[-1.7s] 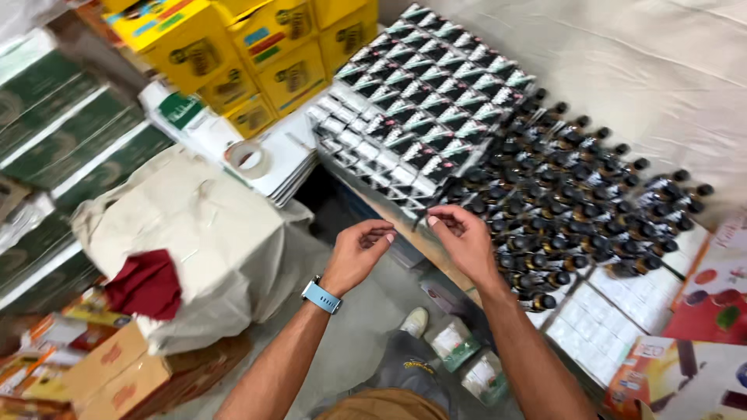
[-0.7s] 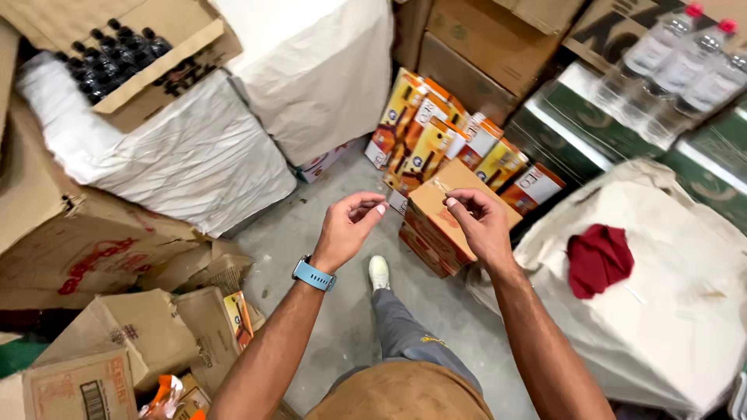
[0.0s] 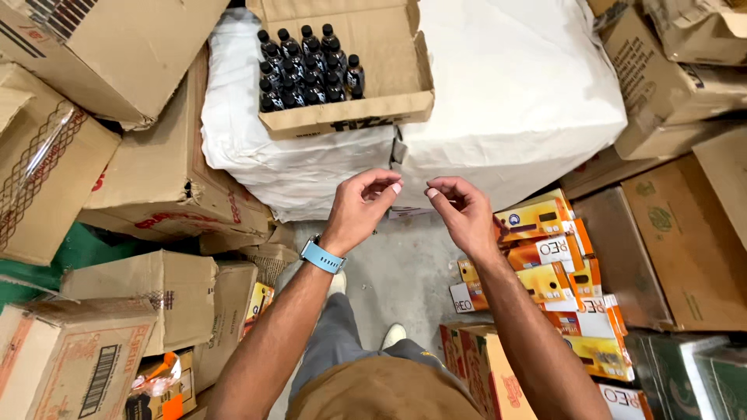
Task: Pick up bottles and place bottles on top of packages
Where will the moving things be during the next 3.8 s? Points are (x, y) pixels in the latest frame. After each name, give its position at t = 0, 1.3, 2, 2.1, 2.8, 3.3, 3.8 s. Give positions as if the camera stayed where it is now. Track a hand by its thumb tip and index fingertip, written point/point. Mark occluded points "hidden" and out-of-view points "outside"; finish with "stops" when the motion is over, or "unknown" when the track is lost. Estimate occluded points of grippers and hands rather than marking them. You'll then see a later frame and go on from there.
small black-capped Appy Fizz bottle: hidden (331, 52) outside outside (466, 324) outside outside
small black-capped Appy Fizz bottle: hidden (337, 64) (368, 4) (379, 27) (479, 386) outside outside
left hand: (397, 188)/(403, 176) (332, 61)/(324, 46) outside outside (489, 315)/(496, 316) outside outside
right hand: (431, 193)/(429, 183) (335, 69)/(343, 60) (367, 1)/outside (382, 12)/(394, 5) (509, 395)/(514, 383) outside outside

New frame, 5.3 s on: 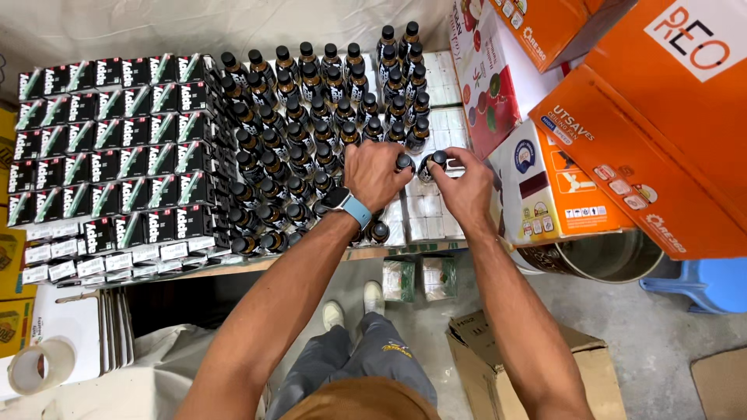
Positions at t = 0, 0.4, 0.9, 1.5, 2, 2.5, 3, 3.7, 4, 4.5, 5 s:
small black-capped Appy Fizz bottle: (432, 166) (423, 156) (417, 154) hidden hidden hidden hidden hidden hidden hidden hidden
left hand: (410, 169)/(400, 164) (405, 171)/(395, 165) (397, 166)/(390, 151) (315, 192)/(312, 172) outside outside outside outside outside outside outside
right hand: (433, 166)/(442, 154) (420, 161)/(429, 150) (421, 161)/(427, 146) (380, 157)/(384, 133) (160, 383)/(136, 369) outside outside outside outside outside outside

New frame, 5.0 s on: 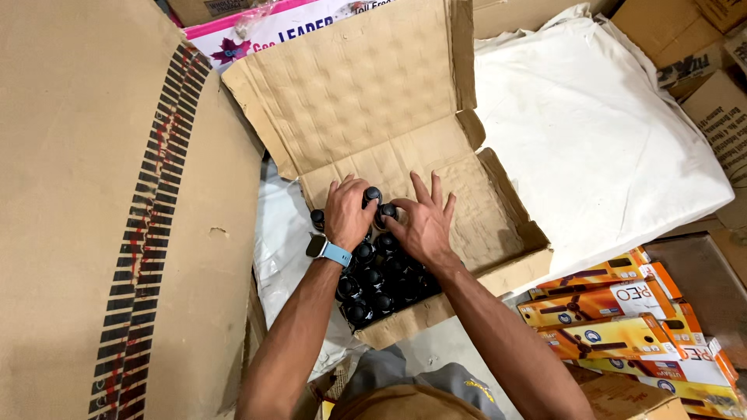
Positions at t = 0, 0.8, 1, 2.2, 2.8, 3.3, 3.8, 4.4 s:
small black-capped Appy Fizz bottle: (371, 198) (612, 380) outside outside outside outside outside outside
small black-capped Appy Fizz bottle: (386, 215) (643, 415) outside outside outside outside outside outside
left hand: (376, 199)/(370, 189) (637, 370)/(634, 347) outside outside outside outside outside outside
right hand: (384, 221)/(390, 206) (666, 405)/(659, 386) outside outside outside outside outside outside

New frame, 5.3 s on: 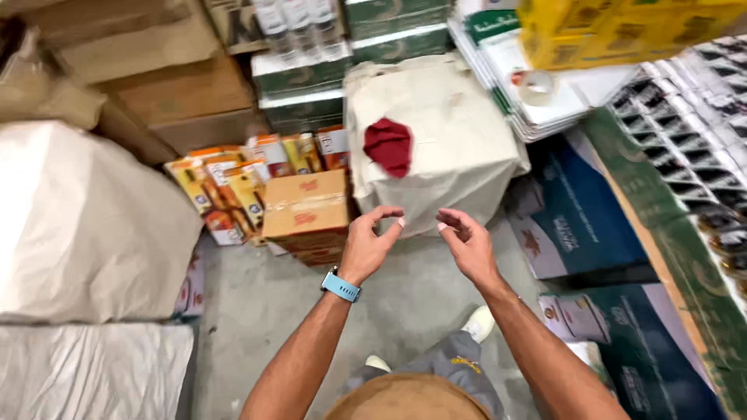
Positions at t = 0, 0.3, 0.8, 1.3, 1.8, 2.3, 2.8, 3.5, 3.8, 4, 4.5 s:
small black-capped Appy Fizz bottle: hidden hidden outside outside outside outside outside (265, 274) (400, 288) (485, 299) (650, 350)
small black-capped Appy Fizz bottle: hidden hidden outside outside outside outside outside (294, 287) (428, 315) (509, 333) (657, 391)
left hand: (401, 224)/(403, 213) (212, 279)/(215, 257) (2, 375)/outside outside outside outside outside (272, 247)/(289, 246) (422, 269)/(435, 272) (515, 285)/(525, 291) (678, 366)/(692, 353)
right hand: (440, 228)/(440, 211) (278, 245)/(272, 222) (40, 314)/(20, 304) outside outside outside outside (299, 253)/(301, 247) (449, 293)/(446, 281) (538, 317)/(530, 301) (691, 383)/(697, 382)

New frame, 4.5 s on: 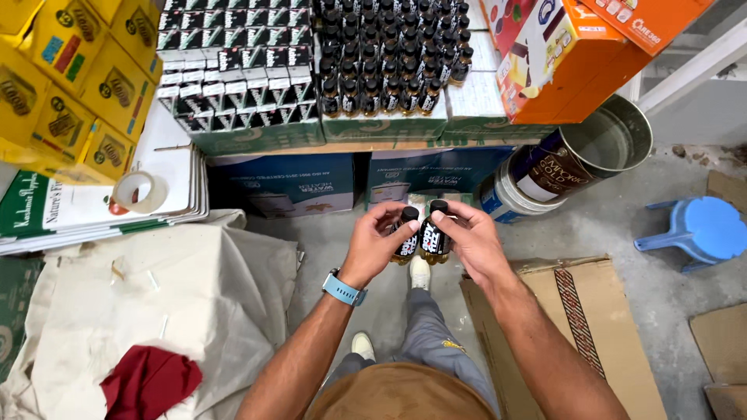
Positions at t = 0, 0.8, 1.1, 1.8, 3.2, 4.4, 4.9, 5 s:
small black-capped Appy Fizz bottle: (405, 236) (454, 98) (446, 93) (446, 76) hidden hidden hidden hidden
small black-capped Appy Fizz bottle: (435, 233) (473, 98) (463, 91) (461, 83) hidden hidden hidden hidden
left hand: (418, 224)/(410, 206) (459, 103)/(452, 81) (448, 98)/(444, 79) (447, 81)/(443, 66) outside outside outside outside
right hand: (431, 215)/(431, 204) (477, 101)/(478, 85) (465, 96)/(466, 81) (470, 84)/(469, 71) outside outside outside outside

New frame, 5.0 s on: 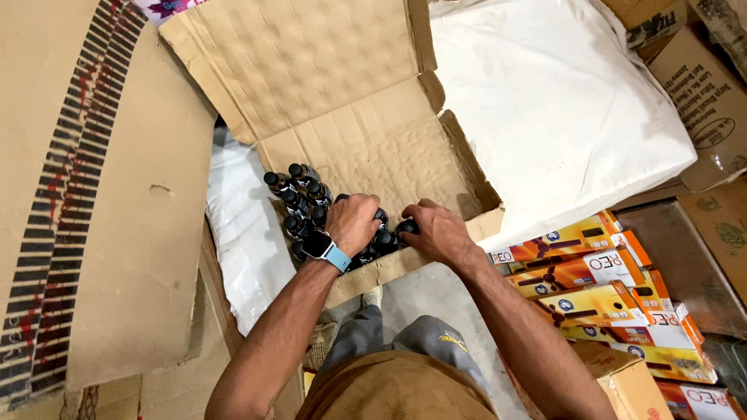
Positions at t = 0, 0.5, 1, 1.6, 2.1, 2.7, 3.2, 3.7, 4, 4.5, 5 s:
small black-capped Appy Fizz bottle: (378, 218) (430, 195) (651, 409) outside outside outside outside outside outside outside outside
small black-capped Appy Fizz bottle: (407, 230) (462, 209) outside outside outside outside outside outside outside outside outside
left hand: (380, 221)/(372, 211) (431, 201)/(432, 180) (684, 404)/(697, 374) outside outside outside outside outside outside outside outside
right hand: (405, 233)/(405, 218) (464, 221)/(471, 189) outside outside outside outside outside outside outside outside outside

